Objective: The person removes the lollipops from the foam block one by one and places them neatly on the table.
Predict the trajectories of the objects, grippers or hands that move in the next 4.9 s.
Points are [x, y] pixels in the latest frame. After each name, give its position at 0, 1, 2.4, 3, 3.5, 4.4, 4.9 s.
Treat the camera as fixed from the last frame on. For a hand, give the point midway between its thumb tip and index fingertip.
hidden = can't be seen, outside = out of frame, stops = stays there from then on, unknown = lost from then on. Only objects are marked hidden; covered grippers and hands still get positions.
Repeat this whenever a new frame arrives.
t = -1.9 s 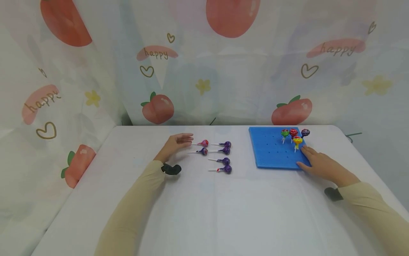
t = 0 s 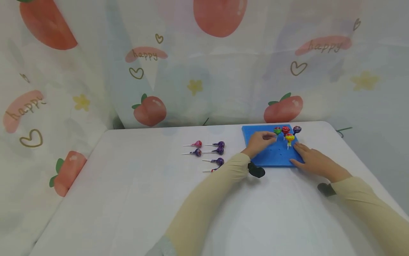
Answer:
yellow lollipop: [289, 139] [290, 139] [290, 139] [292, 139] [283, 139] [258, 141] [243, 143]
left hand: [283, 138] [294, 141] [296, 139] [298, 142] [289, 143] [263, 145] [249, 146]

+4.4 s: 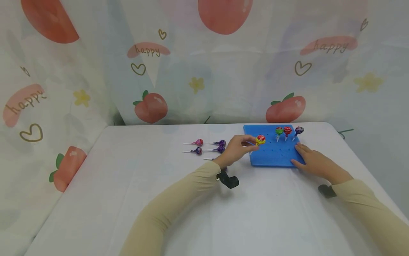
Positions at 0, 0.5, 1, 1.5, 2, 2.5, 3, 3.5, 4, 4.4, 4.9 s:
yellow lollipop: [259, 141] [245, 143] [228, 141] [211, 137] [200, 140] [196, 147] [196, 154] [196, 158] stops
left hand: [265, 145] [251, 146] [234, 144] [217, 141] [206, 143] [200, 149] [200, 156] stops

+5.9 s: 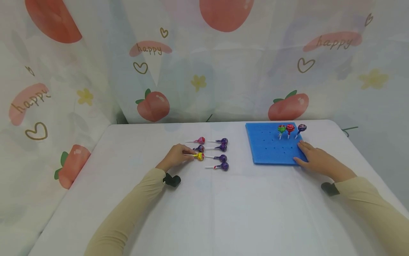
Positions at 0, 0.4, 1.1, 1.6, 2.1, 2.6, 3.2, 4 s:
left hand: [202, 156] [202, 155] [202, 156] [202, 158] [202, 157] [208, 145] [243, 130] [277, 132]

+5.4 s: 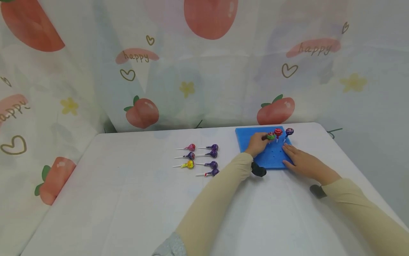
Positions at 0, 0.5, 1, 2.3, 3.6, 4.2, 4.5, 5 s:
green lollipop: [271, 137] [269, 132] [273, 136] [250, 152] [197, 162] [188, 168] [188, 172] [188, 173]
left hand: [277, 137] [276, 133] [277, 138] [252, 153] [201, 162] [193, 168] [193, 171] [192, 172]

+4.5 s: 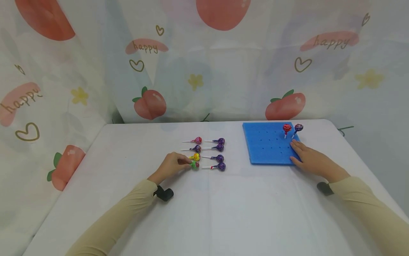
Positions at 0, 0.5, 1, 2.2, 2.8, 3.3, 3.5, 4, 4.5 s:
left hand: [199, 165] [198, 166] [199, 165] [214, 144] [256, 127] [276, 129] [281, 130] [290, 128] [293, 130]

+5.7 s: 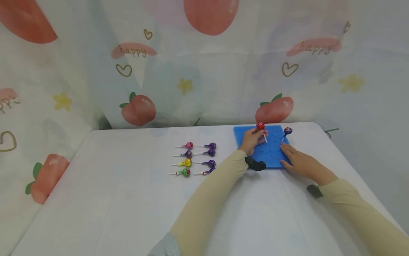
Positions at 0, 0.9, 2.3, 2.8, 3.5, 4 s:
red lollipop: [261, 127] [242, 123] [178, 123] [167, 131] [165, 141] [166, 144]
left hand: [271, 129] [251, 126] [187, 129] [172, 136] [167, 140] [168, 142]

